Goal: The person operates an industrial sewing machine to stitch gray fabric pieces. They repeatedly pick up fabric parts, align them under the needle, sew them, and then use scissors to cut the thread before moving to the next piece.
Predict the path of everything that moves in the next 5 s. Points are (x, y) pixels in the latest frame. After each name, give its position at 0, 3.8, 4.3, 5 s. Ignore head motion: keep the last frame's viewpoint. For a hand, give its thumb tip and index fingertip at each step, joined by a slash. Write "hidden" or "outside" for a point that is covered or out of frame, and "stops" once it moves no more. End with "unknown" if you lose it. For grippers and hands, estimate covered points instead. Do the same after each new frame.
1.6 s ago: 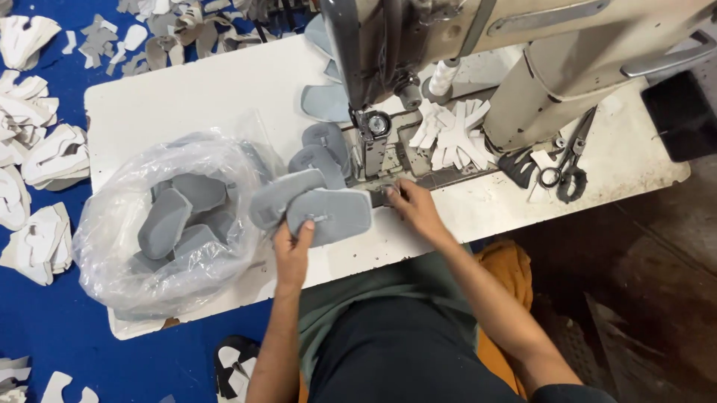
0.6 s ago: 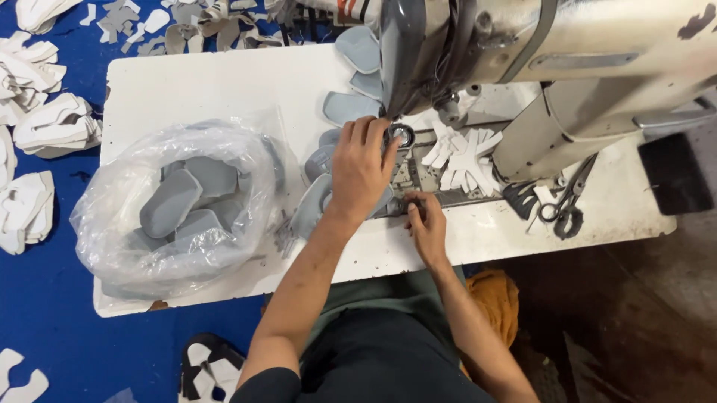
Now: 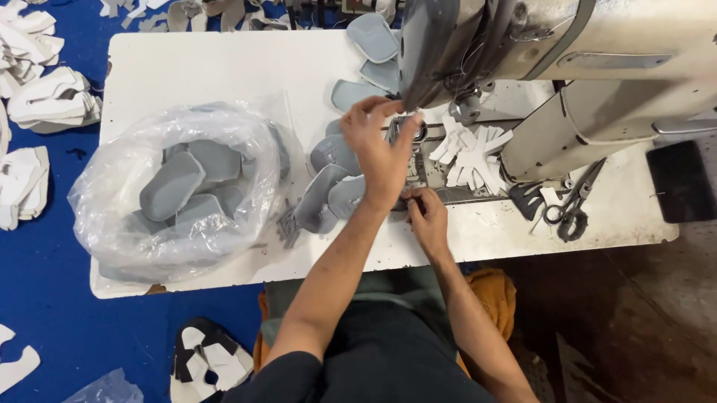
white sewing thread: hidden hidden (479, 71) (399, 216)
left hand: (418, 121)/(403, 108) (385, 233)/(392, 230) (396, 238)/(397, 236) (393, 246)/(393, 244)
right hand: (411, 200)/(407, 198) (507, 145)/(512, 120) (489, 125)/(487, 70) (413, 209)/(403, 206)

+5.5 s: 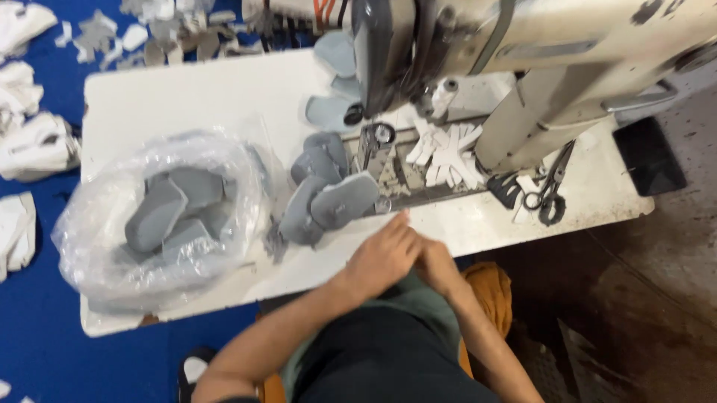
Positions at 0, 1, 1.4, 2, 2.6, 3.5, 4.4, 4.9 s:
white sewing thread: (367, 186) (360, 106) (364, 103) (370, 107) (362, 128) (395, 102) (385, 113) (382, 115)
left hand: (408, 250)/(414, 237) (368, 110)/(367, 99) (359, 111)/(359, 107) (355, 117)/(361, 109) (353, 127)/(353, 120) (369, 247)/(358, 222) (375, 245)/(362, 222) (363, 173)/(354, 159)
right hand: (414, 256)/(406, 245) (412, 220)/(406, 214) (409, 216)/(402, 210) (372, 117)/(361, 110) (373, 172)/(374, 171) (407, 99)/(400, 86) (386, 114)/(390, 104) (387, 120)/(391, 116)

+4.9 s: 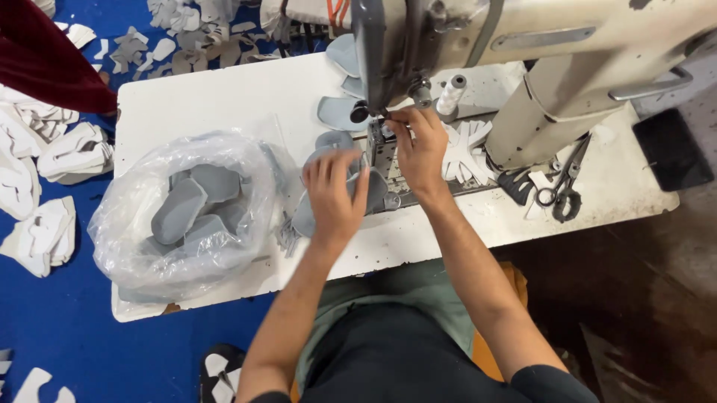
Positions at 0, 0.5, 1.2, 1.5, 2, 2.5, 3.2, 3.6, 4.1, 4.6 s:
white sewing thread: (387, 115) (387, 113) (392, 117) (385, 116) (394, 111) (381, 132) (390, 121) (386, 128) (387, 122) (379, 123)
left hand: (368, 170)/(359, 156) (385, 116)/(371, 120) (383, 121)/(383, 128) (379, 125)/(373, 138) (389, 113)/(387, 121) (362, 146)/(357, 146) (379, 119)/(381, 138) (373, 126)/(375, 150) (378, 125)/(368, 134) (370, 123)/(362, 143)
right hand: (391, 120)/(395, 117) (403, 109)/(404, 101) (403, 99)/(396, 104) (398, 105)/(389, 107) (400, 97)/(398, 97) (406, 104)/(409, 93) (395, 103)/(391, 105) (397, 110)/(396, 111) (397, 114)/(393, 125) (391, 117)/(388, 122)

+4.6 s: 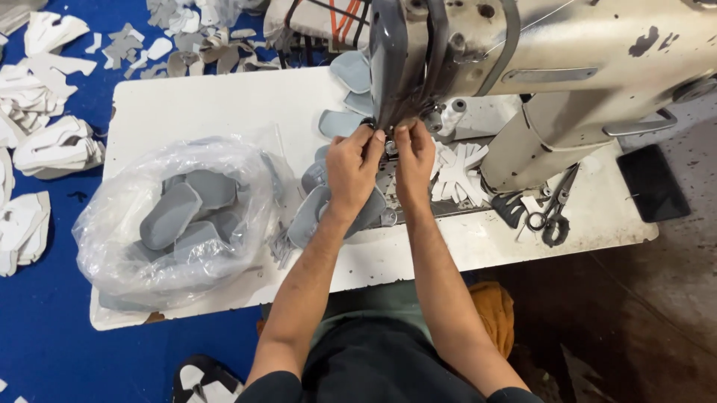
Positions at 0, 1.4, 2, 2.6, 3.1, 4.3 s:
black-handled scissors: (557, 208) (557, 208) (557, 208) (565, 191) (606, 213) (574, 226)
white sewing thread: (389, 132) (390, 191) (415, 212) hidden hidden (367, 167)
left hand: (382, 131)/(372, 150) (398, 218)/(394, 216) (392, 199)/(399, 197) (393, 262)/(392, 263) (402, 241)/(399, 239) (365, 170)/(359, 164)
right hand: (401, 126)/(396, 132) (399, 166)/(387, 171) (420, 240)/(415, 245) (551, 216)/(556, 213) (595, 222)/(593, 212) (576, 228)/(570, 228)

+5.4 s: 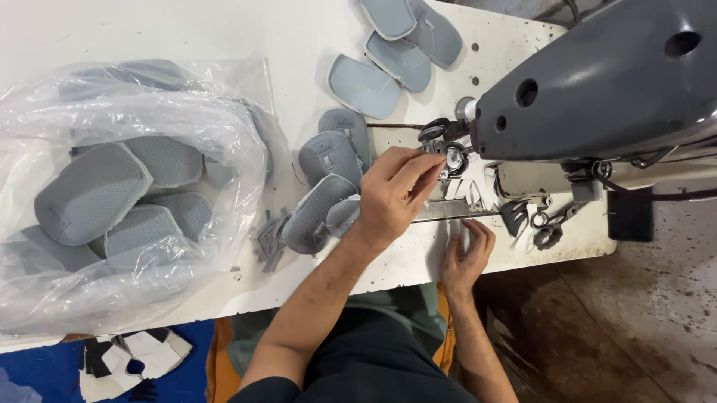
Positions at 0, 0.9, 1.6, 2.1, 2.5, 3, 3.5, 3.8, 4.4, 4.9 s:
chain of stitched gray fabric pieces: (342, 215) (342, 215) (342, 215) (386, 223) (366, 199) (391, 219) (358, 218) (314, 197) (350, 243) (344, 239)
small metal bobbin cover plate: hidden hidden hidden hidden hidden hidden hidden hidden (436, 245) (451, 254)
left hand: (440, 166)/(436, 155) (441, 166)/(448, 147) (363, 220)/(373, 212) (376, 273)/(370, 253) (358, 225)/(347, 215) (368, 238)/(364, 228) (343, 255)/(348, 236) (296, 223)/(294, 205) (329, 263)/(329, 252) (332, 258)/(327, 252)
right hand: (458, 235)/(465, 223) (458, 157)/(468, 145) (463, 238)/(472, 217) (408, 215)/(399, 209) (429, 241)/(423, 241) (435, 249)/(403, 236) (387, 238)/(375, 228) (393, 247)/(388, 238) (393, 221)/(414, 209) (414, 223)/(423, 208)

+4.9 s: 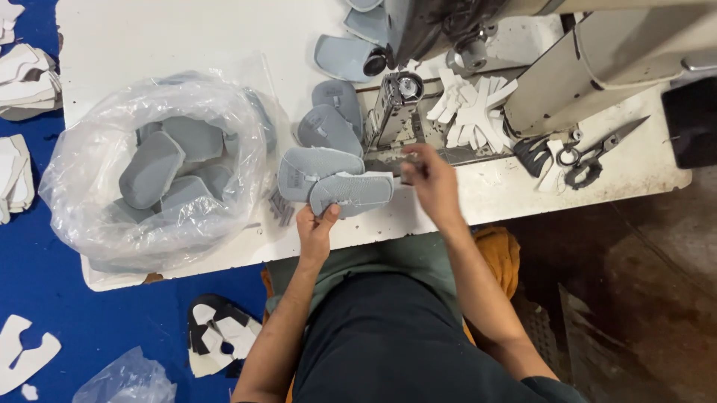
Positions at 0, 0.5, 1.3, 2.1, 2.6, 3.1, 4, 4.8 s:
chain of stitched gray fabric pieces: (348, 191) (353, 192) (353, 187) (353, 184) (355, 187) (379, 150) (396, 102) (385, 100)
small metal bobbin cover plate: (408, 166) (405, 163) (413, 84) (410, 89) (410, 89) (410, 89) hidden hidden
black roller presser foot: (375, 63) (375, 63) (375, 63) (375, 63) (386, 64) (386, 74) stops
left hand: (336, 205)/(338, 206) (339, 206)/(340, 208) (339, 203)/(341, 211) (341, 200)/(340, 204) (342, 201)/(343, 201) (364, 163)/(371, 161) (381, 101)/(348, 76) (370, 93)/(340, 87)
right hand: (404, 165)/(410, 150) (396, 153)/(399, 148) (427, 77)/(424, 67) (454, 21)/(441, 18) (396, 31)/(373, 45) (416, 145)/(427, 116) (434, 92)/(437, 69) (419, 84)/(411, 70)

